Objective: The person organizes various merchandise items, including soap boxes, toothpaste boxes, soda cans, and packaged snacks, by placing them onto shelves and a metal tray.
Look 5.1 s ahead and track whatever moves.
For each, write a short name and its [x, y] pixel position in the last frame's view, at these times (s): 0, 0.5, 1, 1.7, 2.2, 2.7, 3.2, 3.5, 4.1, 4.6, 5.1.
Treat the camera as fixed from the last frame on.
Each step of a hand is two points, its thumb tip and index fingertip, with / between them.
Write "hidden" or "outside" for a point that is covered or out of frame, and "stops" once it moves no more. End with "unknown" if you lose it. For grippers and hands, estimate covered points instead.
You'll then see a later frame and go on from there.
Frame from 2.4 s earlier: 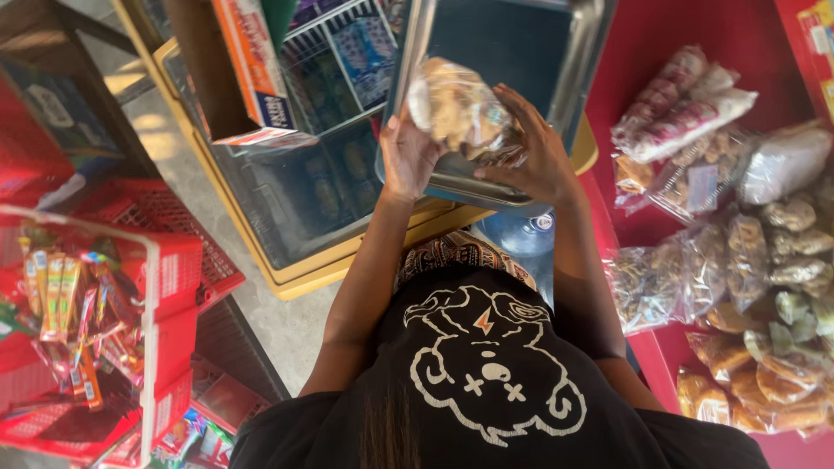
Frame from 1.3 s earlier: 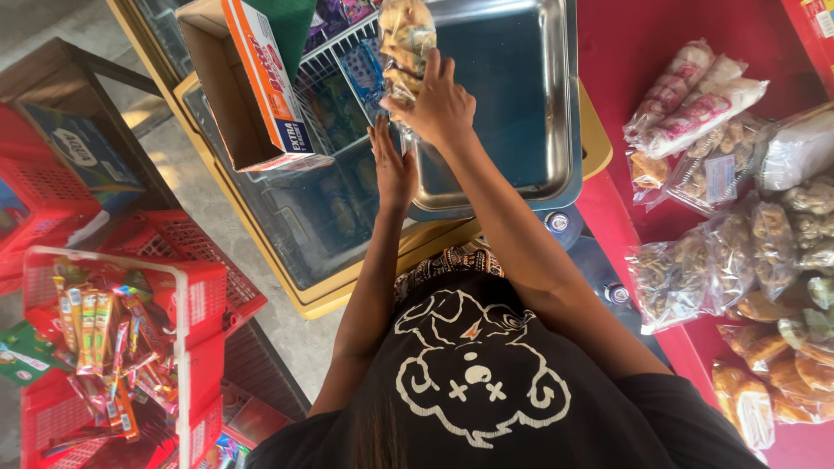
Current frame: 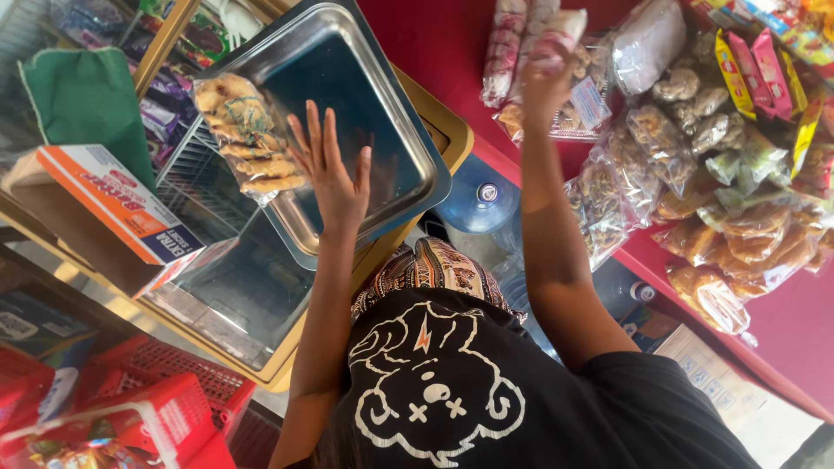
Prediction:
pink and white snack roll pack: [555, 47] [515, 54] [295, 115] stops
pink and white snack roll pack: [503, 50] [503, 50] [503, 50] [503, 50] [503, 50] [513, 40] [364, 132] [338, 157] [281, 139] [277, 114] [281, 108]
left hand: [364, 145]/[328, 109] [391, 140]/[361, 99] [310, 183]/[282, 151] [312, 179]/[297, 143] [346, 164]/[339, 132] [354, 154]/[349, 125] [397, 157]/[352, 106] [368, 169]/[344, 135] [326, 167]/[272, 142] [307, 166]/[245, 144] [316, 158]/[277, 133]
right hand: [536, 71]/[560, 41] [508, 98]/[530, 46] [322, 153]/[315, 109] [335, 120]/[322, 93] [485, 91]/[524, 69] [542, 18]/[538, 23] [385, 104]/[389, 112] [325, 154]/[331, 145] [272, 131]/[280, 111] [235, 69]/[252, 47] [258, 91]/[275, 49]

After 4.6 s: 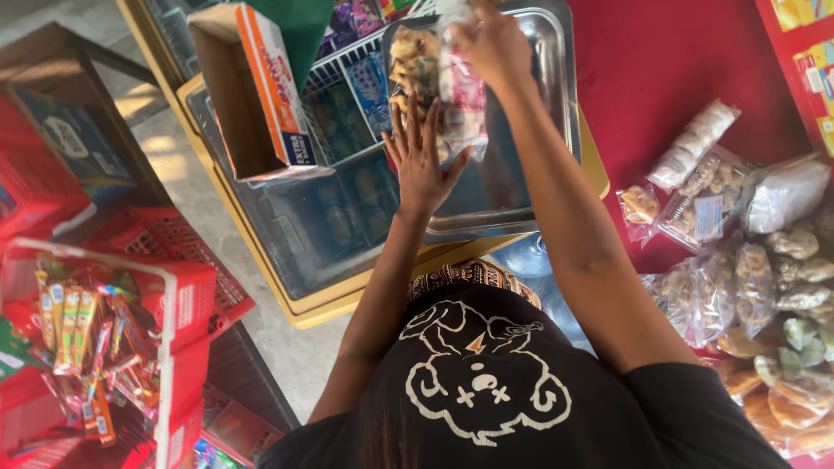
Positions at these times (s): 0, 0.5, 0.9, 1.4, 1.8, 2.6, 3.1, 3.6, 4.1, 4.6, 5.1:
white snack roll pack: [692, 145] [692, 145] [721, 134] [698, 136] [610, 73] [499, 81] stops
clear box of brown snacks: [706, 199] [706, 199] [706, 199] [706, 199] [706, 199] [706, 199] [702, 186] [707, 153] [572, 66] [549, 63] [547, 55]
left hand: [472, 147]/[436, 100] [477, 143]/[462, 104] [530, 157]/[525, 116] [559, 180]/[558, 129] [499, 161]/[491, 114] [538, 166]/[530, 118] [584, 209]/[601, 161] [575, 200]/[589, 151] [513, 178]/[510, 128] [516, 174]/[510, 124] [576, 172]/[590, 124]
right hand: [451, 28]/[473, 17] [464, 59]/[495, 30] [681, 146]/[724, 130] [690, 152]/[723, 147] [612, 108]/[644, 91] [602, 142]/[630, 122] [651, 203]/[723, 209] [669, 175]/[738, 171] [542, 117]/[602, 64] [556, 97]/[593, 48] [753, 210]/[714, 204]

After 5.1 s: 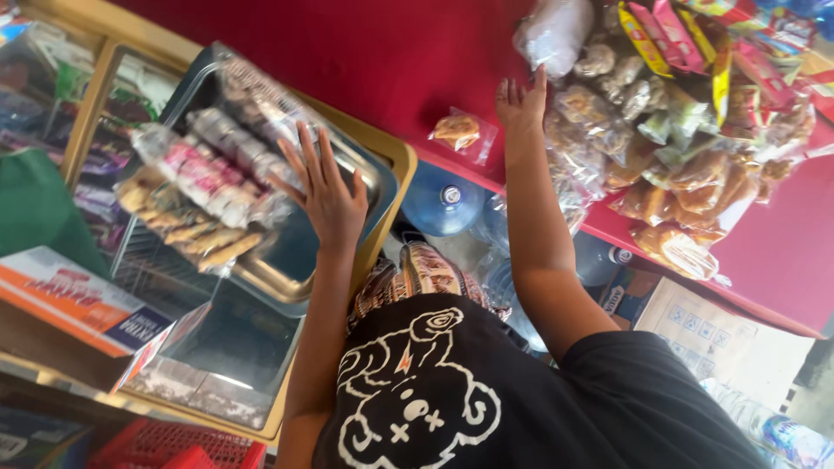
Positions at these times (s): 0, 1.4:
clear box of round cookies: [554, 33] [331, 152]
left hand: [357, 167]/[318, 132] [310, 196]/[308, 181]
right hand: [545, 61]/[523, 74] [353, 212]/[333, 146]

